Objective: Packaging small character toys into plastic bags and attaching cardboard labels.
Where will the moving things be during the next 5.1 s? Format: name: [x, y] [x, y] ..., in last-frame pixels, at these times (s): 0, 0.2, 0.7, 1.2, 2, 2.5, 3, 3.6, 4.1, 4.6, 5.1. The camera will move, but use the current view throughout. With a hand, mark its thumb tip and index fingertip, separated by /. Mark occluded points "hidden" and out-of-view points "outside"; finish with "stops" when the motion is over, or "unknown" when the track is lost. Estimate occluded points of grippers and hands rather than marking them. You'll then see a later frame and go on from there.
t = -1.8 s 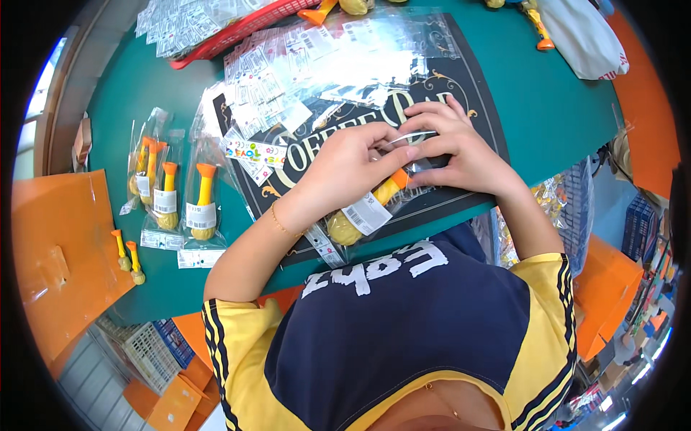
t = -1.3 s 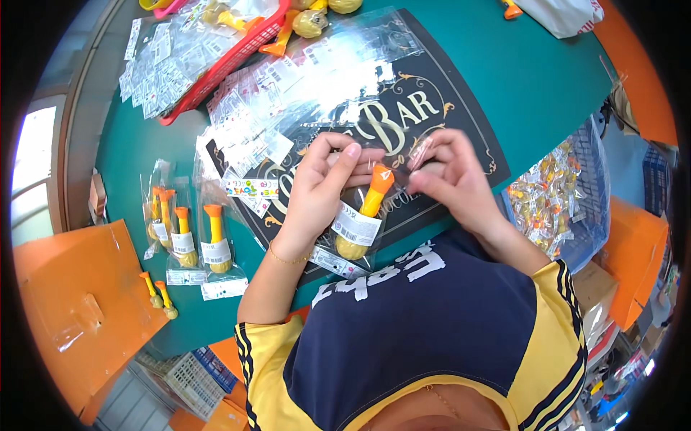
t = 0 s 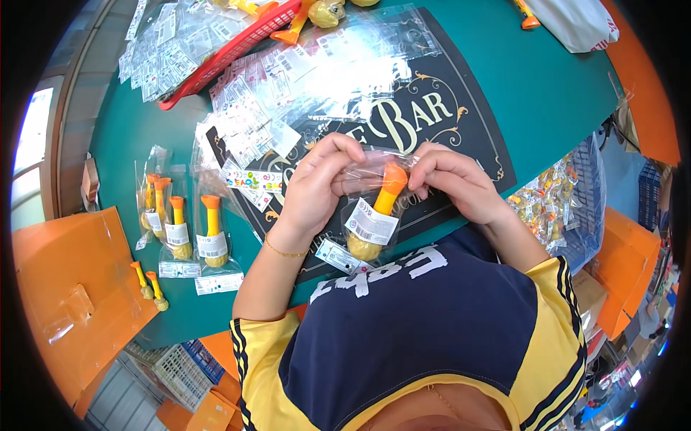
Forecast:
yellow and orange toy in clear bag: [375, 218] [372, 218] [399, 215] [565, 105] stops
yellow and orange toy in clear bag: [213, 240] [213, 240] [213, 240] [216, 241] [344, 237] [358, 231] [355, 232] [344, 232] [344, 233] [345, 236] [347, 225]
left hand: [346, 148]/[356, 153] [352, 148]/[359, 148] [388, 172]/[387, 118] [201, 211]/[184, 205] [350, 202]/[350, 202] [368, 183]/[370, 183] [367, 188]/[363, 183] [391, 164]/[388, 162] [385, 160]/[390, 151] [387, 164]/[389, 153] [359, 136]/[365, 131]
right hand: [426, 176]/[417, 189] [422, 188]/[416, 193] [422, 186]/[416, 144] [584, 88]/[595, 75] [426, 179]/[417, 167] [423, 205]/[400, 187] [404, 205]/[394, 186] [419, 171]/[412, 160] [408, 158]/[403, 147] [406, 154]/[406, 143] [535, 199]/[533, 192]

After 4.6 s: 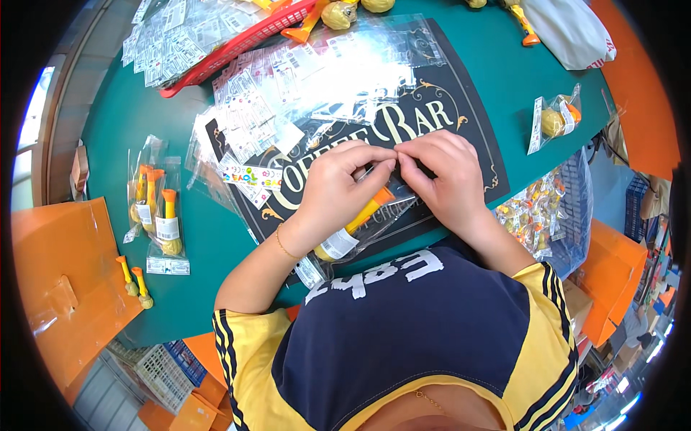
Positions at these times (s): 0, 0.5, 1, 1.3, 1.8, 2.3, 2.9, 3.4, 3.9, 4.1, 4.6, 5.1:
yellow and orange toy in clear bag: [342, 237] [345, 226] [346, 221] [349, 222] [368, 214] [365, 220] [365, 220] [367, 218] [365, 212] [365, 212] [364, 212] [386, 212]
left hand: [388, 167]/[390, 157] [363, 139]/[368, 134] [371, 140]/[378, 134] [388, 156]/[387, 153] [356, 129]/[365, 134] [354, 134]/[362, 132] [365, 139]/[370, 136] [362, 141]/[363, 135] [352, 133]/[364, 123] [343, 134]/[356, 132] [337, 133]/[346, 134] [385, 167]/[397, 126]
right hand: [407, 158]/[408, 147] [526, 207]/[525, 200] [480, 210]/[478, 208] [416, 181]/[411, 182] [427, 161]/[420, 163] [416, 161]/[418, 157] [416, 163]/[421, 162] [414, 157]/[417, 154] [417, 156]/[406, 142] [425, 157]/[414, 156] [433, 161]/[418, 174] [408, 184]/[411, 130]

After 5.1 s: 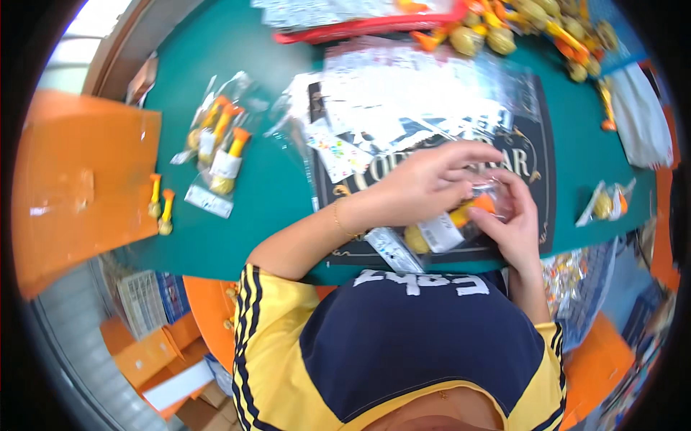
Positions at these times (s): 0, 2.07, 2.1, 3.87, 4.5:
yellow and orange toy in clear bag: [443, 230] [593, 205] stops
yellow and orange toy in clear bag: [227, 163] [392, 241] [391, 241] [397, 241] [402, 242]
left hand: [471, 189]/[491, 158] [425, 207]/[426, 212] [425, 206]/[426, 211] [450, 181]/[452, 177] [451, 189]/[459, 183]
right hand: [477, 211]/[494, 165] [451, 240]/[449, 213] [451, 239]/[449, 214] [463, 190]/[466, 174] [510, 177]/[508, 171]

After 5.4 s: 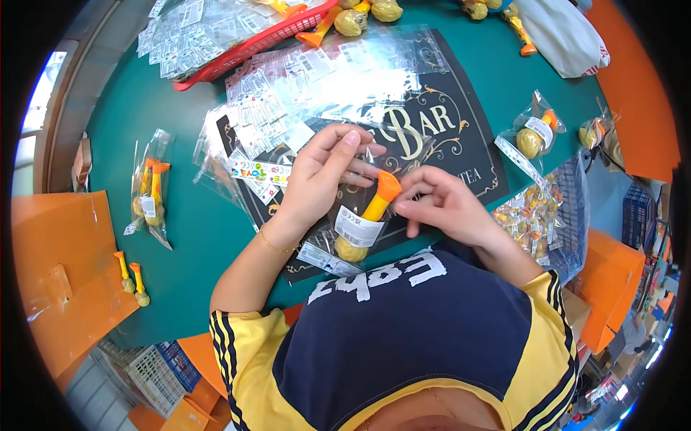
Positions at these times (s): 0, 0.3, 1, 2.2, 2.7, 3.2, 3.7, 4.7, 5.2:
yellow and orange toy in clear bag: [361, 223] [361, 221] [364, 221] [374, 214] [376, 212] [376, 212] [389, 210] [571, 151] [580, 138]
yellow and orange toy in clear bag: [151, 203] [151, 203] [151, 203] [151, 203] [151, 203] [151, 203] [151, 203] [167, 204] [353, 225]
left hand: [350, 135]/[367, 137] [359, 144]/[368, 140] [364, 153]/[367, 148] [351, 143]/[357, 141] [346, 145]/[360, 144] [354, 154]/[360, 151] [371, 159]/[373, 110] [175, 201]/[163, 196] [381, 234]/[369, 189]
right hand: [406, 206]/[401, 195] [394, 187]/[389, 184] [398, 169]/[397, 165] [410, 158]/[418, 160] [419, 153]/[406, 156] [422, 163]/[409, 173] [420, 175]/[420, 120] [537, 118]/[545, 105] [416, 160]/[408, 154]

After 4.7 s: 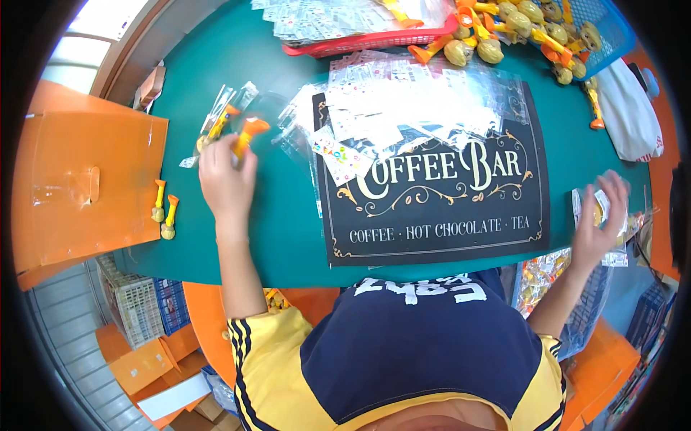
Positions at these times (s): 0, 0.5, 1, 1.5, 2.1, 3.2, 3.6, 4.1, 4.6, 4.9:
yellow and orange toy in clear bag: [236, 152] [416, 230] [406, 232] [403, 238] [425, 227] [423, 228] [419, 227] [433, 224] [439, 223] [439, 222]
left hand: [247, 152]/[237, 143] [435, 247]/[440, 203] [453, 182]/[454, 178] [449, 189]/[449, 188] [449, 150]/[455, 154] [448, 161]/[454, 157] [449, 170]/[447, 161] [449, 159]/[449, 163] [447, 155]/[457, 159] [442, 152]/[454, 156]
right hand: [591, 188]/[600, 178] [482, 193]/[477, 186] [468, 186]/[469, 175] [501, 185]/[503, 180] [525, 278]/[524, 267] [475, 207]/[480, 196] [481, 202]/[480, 196] [486, 199]/[485, 199] [486, 187]/[483, 184] [489, 185]/[487, 187]

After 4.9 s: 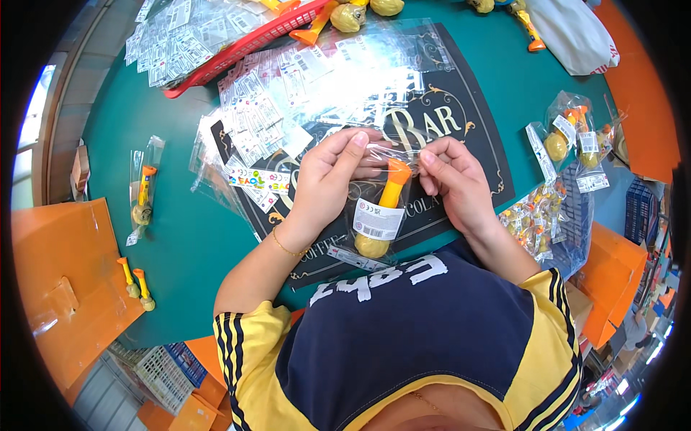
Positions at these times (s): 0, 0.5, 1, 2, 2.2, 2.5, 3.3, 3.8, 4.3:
yellow and orange toy in clear bag: [380, 215] [382, 216] [381, 219] [393, 219] [469, 156] [553, 125] [549, 132] stops
yellow and orange toy in clear bag: [142, 197] [142, 197] [142, 197] [142, 197] [142, 197] [145, 193] [353, 208] [372, 221] [371, 231]
left hand: [360, 137]/[378, 135] [354, 141]/[364, 142] [360, 142]/[365, 143] [391, 166]/[390, 123] [231, 129]/[204, 92] [151, 206]/[130, 192] [370, 251]/[343, 190] [373, 250]/[360, 200] [379, 262]/[355, 204]
right hand: [426, 154]/[425, 156] [433, 165]/[424, 166] [439, 169]/[423, 175] [415, 185]/[416, 128] [479, 126]/[486, 93] [564, 105]/[576, 93] [457, 150]/[447, 150] [427, 209]/[419, 189] [423, 229]/[410, 202]

